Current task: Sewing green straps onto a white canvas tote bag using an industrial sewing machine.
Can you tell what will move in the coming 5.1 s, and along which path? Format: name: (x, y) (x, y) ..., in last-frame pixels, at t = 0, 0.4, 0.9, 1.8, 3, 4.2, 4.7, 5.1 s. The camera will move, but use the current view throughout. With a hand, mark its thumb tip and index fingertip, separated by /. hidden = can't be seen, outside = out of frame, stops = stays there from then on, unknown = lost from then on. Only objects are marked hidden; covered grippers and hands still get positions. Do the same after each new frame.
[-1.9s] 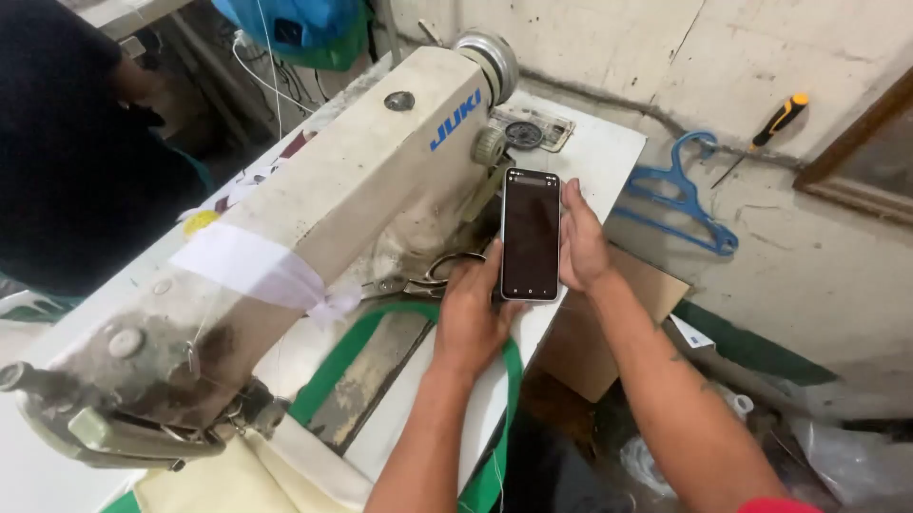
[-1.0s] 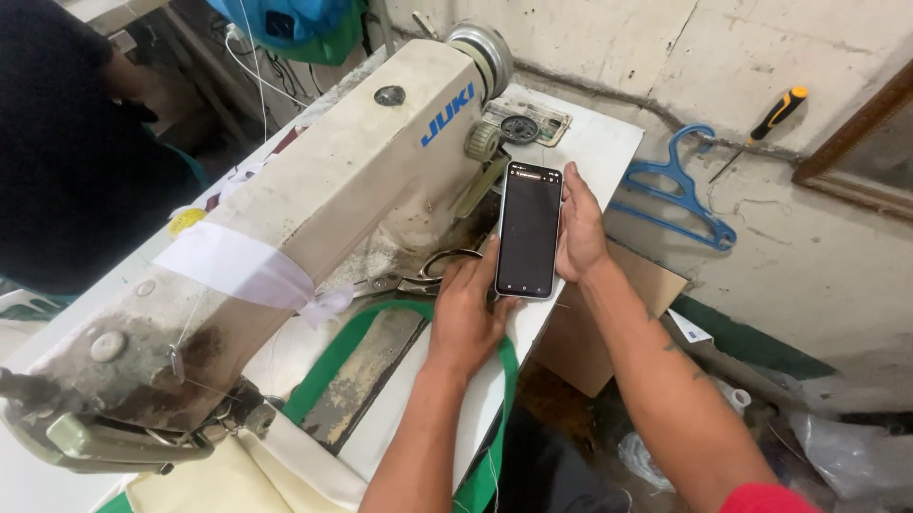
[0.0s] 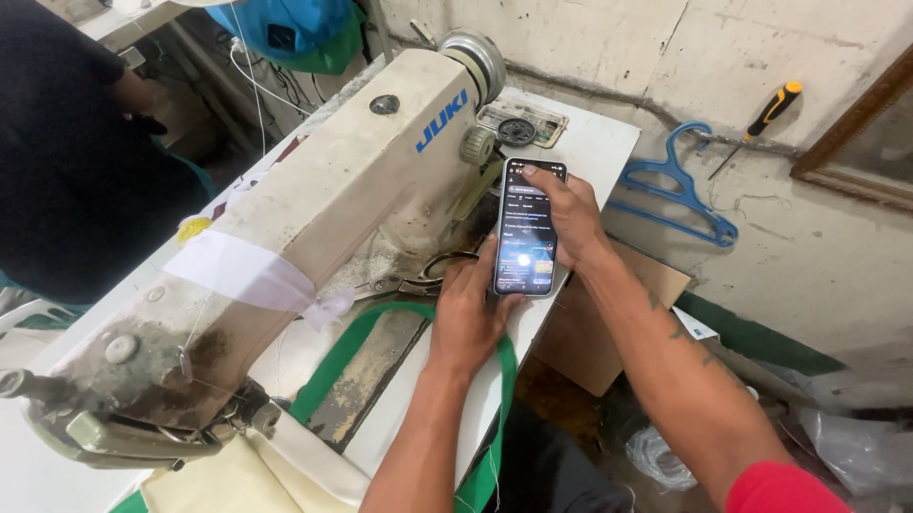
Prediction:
right hand: (523, 171)/(525, 187) (569, 167)/(548, 171) (569, 179)/(539, 150) (530, 185)/(530, 164) (547, 203)/(544, 174) (546, 181)/(528, 196) (550, 187)/(521, 192) (551, 189)/(519, 195)

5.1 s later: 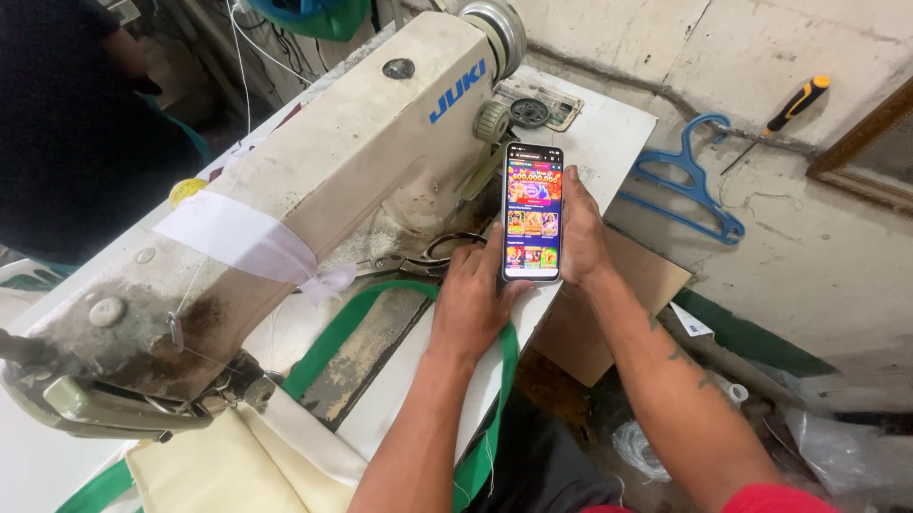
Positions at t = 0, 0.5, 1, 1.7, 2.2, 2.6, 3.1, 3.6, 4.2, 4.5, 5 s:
right hand: (568, 174)/(533, 179) (559, 174)/(531, 180) (568, 176)/(540, 170) (538, 255)/(564, 164) (556, 217)/(550, 169) (564, 172)/(528, 167) (569, 171)/(550, 158) (572, 171)/(553, 162) (569, 169)/(548, 160) (569, 172)/(546, 162) (569, 176)/(545, 168)

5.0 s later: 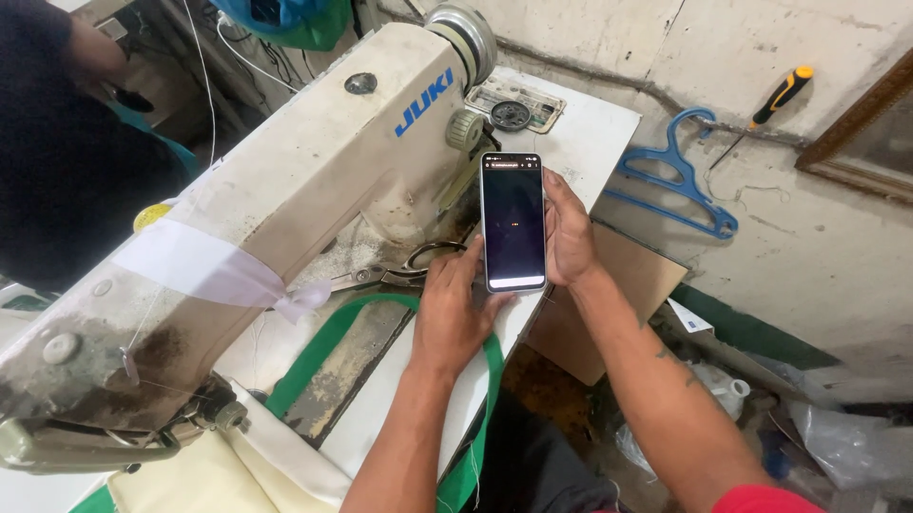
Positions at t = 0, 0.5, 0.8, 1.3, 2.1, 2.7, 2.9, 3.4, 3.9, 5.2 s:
right hand: (549, 178)/(525, 171) (548, 178)/(517, 175) (538, 181)/(526, 171) (526, 236)/(539, 158) (544, 213)/(540, 164) (530, 182)/(543, 165) (544, 182)/(543, 169) (537, 188)/(531, 172) (529, 193)/(531, 175) (524, 202)/(527, 175)

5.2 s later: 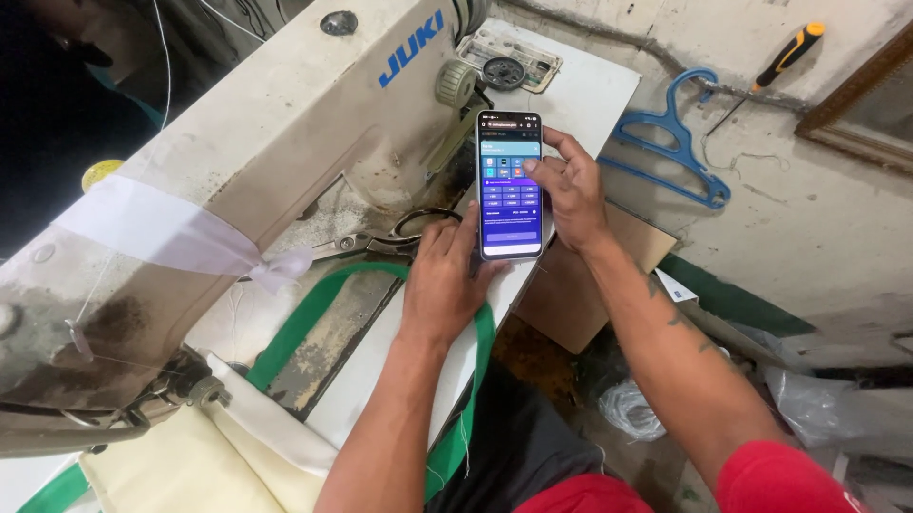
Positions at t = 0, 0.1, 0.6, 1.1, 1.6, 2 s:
smartphone: (509, 185) (509, 186) (507, 184) (506, 184) (502, 181) (530, 192)
left hand: (504, 266)/(474, 204) (503, 265)/(474, 203) (501, 265)/(472, 204) (502, 265)/(471, 204) (503, 263)/(468, 203) (534, 264)/(497, 216)
right hand: (525, 161)/(527, 133) (522, 170)/(527, 134) (512, 183)/(526, 133) (513, 195)/(526, 130) (515, 222)/(534, 129) (559, 111)/(526, 153)

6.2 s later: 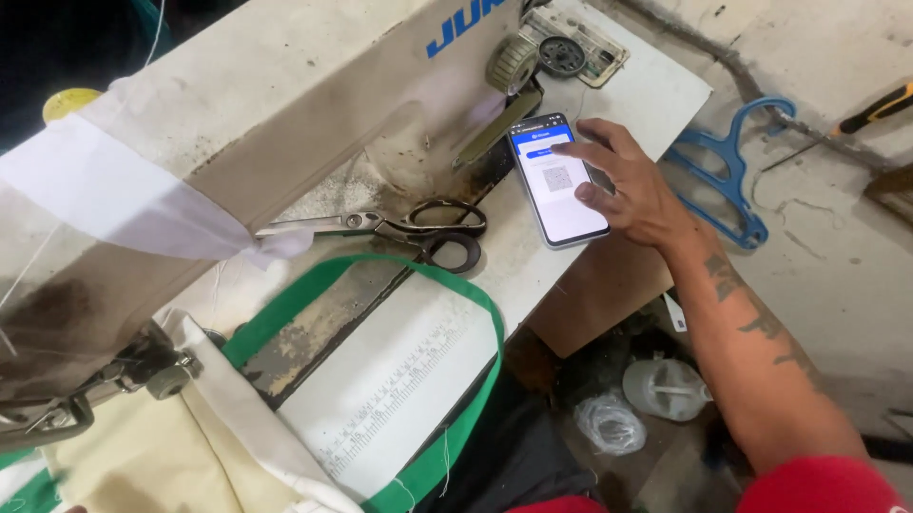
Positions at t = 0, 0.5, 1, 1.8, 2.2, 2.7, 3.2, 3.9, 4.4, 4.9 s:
white tote bag with green straps: (157, 463) outside outside outside outside outside outside outside outside outside
right hand: (579, 186)/(563, 142) (539, 211)/(562, 178) (208, 488)/(180, 488) (270, 420)/(268, 413) (237, 414)/(223, 400) (263, 436)/(211, 385) (260, 437)/(200, 384) (254, 425)/(198, 384) (235, 321)/(281, 318) (279, 331)/(297, 277)

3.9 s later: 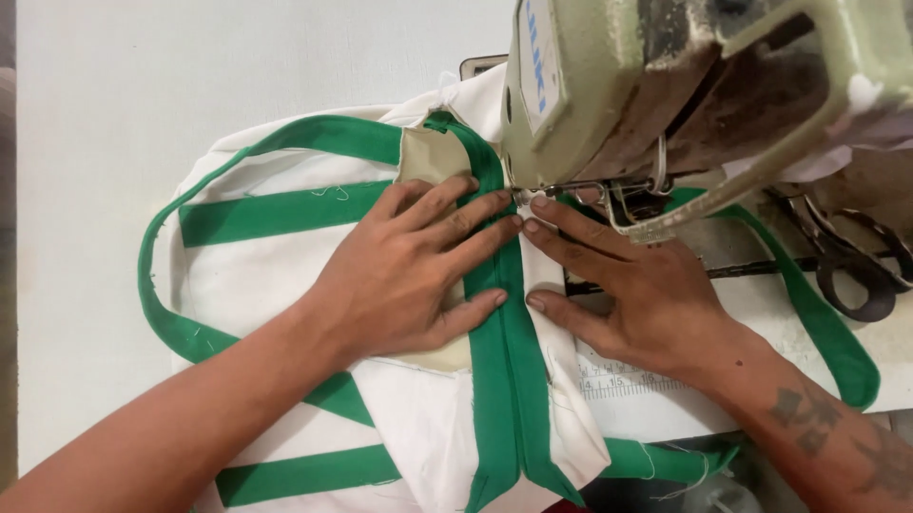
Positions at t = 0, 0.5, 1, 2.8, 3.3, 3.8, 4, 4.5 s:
white tote bag with green straps: (399, 313) (393, 316) (404, 321) hidden hidden (429, 226) (449, 248) (406, 319)
right hand: (533, 297)/(525, 224) (573, 185)/(602, 213) (612, 228)/(649, 185) outside outside outside outside (884, 295)/outside

